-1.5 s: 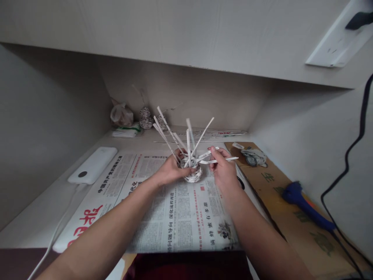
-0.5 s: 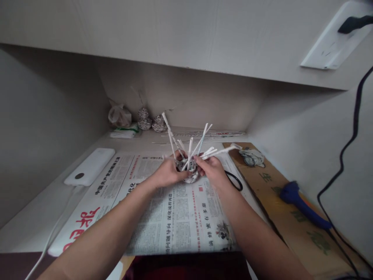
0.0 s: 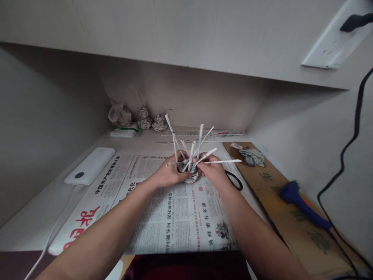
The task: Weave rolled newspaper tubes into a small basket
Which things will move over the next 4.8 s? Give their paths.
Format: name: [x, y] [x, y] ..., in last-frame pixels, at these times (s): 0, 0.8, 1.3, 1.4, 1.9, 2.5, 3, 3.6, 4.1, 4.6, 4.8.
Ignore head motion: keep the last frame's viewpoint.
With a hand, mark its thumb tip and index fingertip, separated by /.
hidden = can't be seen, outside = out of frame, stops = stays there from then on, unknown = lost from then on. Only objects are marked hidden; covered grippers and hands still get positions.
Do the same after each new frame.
left hand: [191, 174]/[190, 159] [187, 172]/[189, 155] [188, 173]/[189, 157] [189, 173]/[191, 157] [188, 174]/[191, 158] [187, 175]/[191, 156] [186, 162]/[187, 159] stops
right hand: [193, 158]/[197, 160] [189, 165]/[193, 164] [198, 154]/[199, 160] [199, 153]/[201, 160] [208, 149]/[206, 151] [196, 156]/[199, 156] [194, 157]/[197, 157] [192, 160]/[198, 155] [191, 161]/[194, 155] [189, 165]/[191, 158] [190, 165]/[192, 159]

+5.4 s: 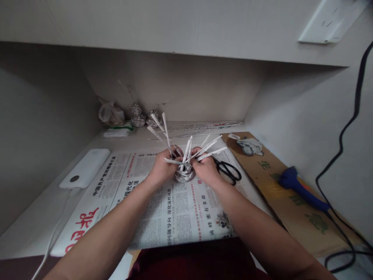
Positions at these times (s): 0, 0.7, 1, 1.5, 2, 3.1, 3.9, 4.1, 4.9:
left hand: [183, 158]/[182, 158] [182, 158]/[183, 158] [180, 157]/[182, 158] [180, 157]/[180, 156] [182, 158]/[181, 158] [183, 159]/[184, 158] [189, 157]/[186, 151] [189, 157]/[188, 153] [186, 155]/[183, 153]
right hand: [189, 158]/[189, 157] [188, 157]/[193, 149] [186, 159]/[187, 160] [187, 158]/[185, 159] [189, 158]/[187, 159] [189, 157]/[187, 158] [190, 158]/[187, 156] [190, 159]/[187, 156] [186, 158]/[191, 154]

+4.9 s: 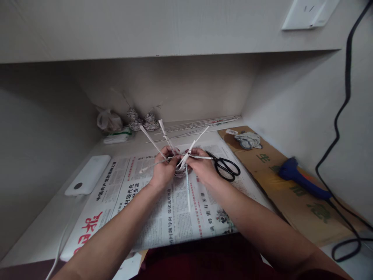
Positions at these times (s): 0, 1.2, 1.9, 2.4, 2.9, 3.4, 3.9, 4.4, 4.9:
left hand: [182, 155]/[178, 153] [182, 158]/[183, 156] [180, 156]/[178, 155] [180, 157]/[181, 156] [176, 155]/[177, 155] [173, 156]/[176, 153] [178, 158]/[179, 157] [182, 160]/[180, 160] [187, 162]/[184, 161]
right hand: [182, 157]/[187, 153] [186, 154]/[188, 158] [185, 158]/[185, 160] [184, 159]/[184, 160] [183, 152]/[184, 157] [183, 160]/[178, 159] [184, 155]/[184, 156] [184, 156]/[184, 156] [185, 155]/[188, 157]

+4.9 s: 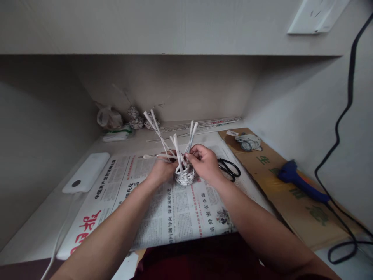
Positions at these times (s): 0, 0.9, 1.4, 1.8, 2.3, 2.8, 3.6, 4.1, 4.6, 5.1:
partly woven newspaper basket with protruding tubes: [185, 172] [183, 170] [182, 171] [180, 171] [178, 172] [178, 172] stops
left hand: [189, 162]/[186, 161] [189, 161]/[184, 159] [186, 164]/[185, 163] [186, 165]/[188, 165] [183, 164]/[184, 163] [181, 158]/[181, 159] [179, 164]/[179, 161] [181, 171]/[181, 165] [180, 166]/[183, 164] [179, 165]/[182, 162]
right hand: [186, 154]/[190, 157] [189, 159]/[190, 160] [187, 161]/[189, 161] [188, 161]/[189, 163] [184, 163]/[187, 163] unknown

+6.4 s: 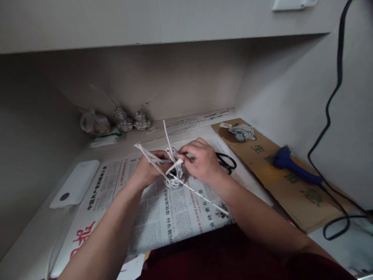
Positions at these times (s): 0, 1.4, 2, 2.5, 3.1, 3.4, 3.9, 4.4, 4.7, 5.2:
partly woven newspaper basket with protruding tubes: [174, 175] [180, 172] [182, 172] [180, 174] [177, 176] [177, 176] [179, 177] [180, 176] stops
left hand: [175, 164]/[174, 163] [176, 161]/[174, 160] [180, 161]/[179, 160] [179, 164]/[182, 162] [180, 166]/[179, 162] [178, 164]/[176, 165] [180, 164]/[176, 166] [177, 165]/[177, 167] stops
right hand: [179, 155]/[179, 157] [179, 152]/[183, 153] [183, 155]/[185, 154] [182, 155]/[185, 155] [180, 163]/[181, 154] [180, 163]/[179, 156] [181, 161]/[182, 159] [182, 159]/[177, 163] [179, 160]/[175, 163] [175, 162]/[176, 164]

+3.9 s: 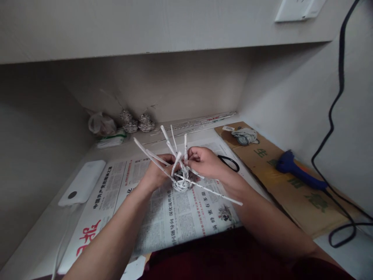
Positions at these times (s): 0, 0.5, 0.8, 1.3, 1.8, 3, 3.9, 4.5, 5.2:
partly woven newspaper basket with protruding tubes: [182, 179] [184, 177] [185, 178] [186, 179] [184, 181] [181, 171] stops
left hand: [183, 166]/[180, 168] [181, 167]/[181, 169] [180, 168]/[182, 169] [183, 170]/[183, 171] [182, 170]/[183, 170] [177, 162]/[177, 163] [180, 163]/[180, 162] [180, 164]/[181, 162] [180, 162]/[182, 160]
right hand: [185, 163]/[186, 161] [186, 161]/[181, 165] [183, 162]/[179, 165] [179, 164]/[180, 166] [179, 161]/[179, 159] [183, 160]/[184, 161] [184, 159]/[182, 156] [186, 163]/[180, 155] [184, 156]/[183, 156]

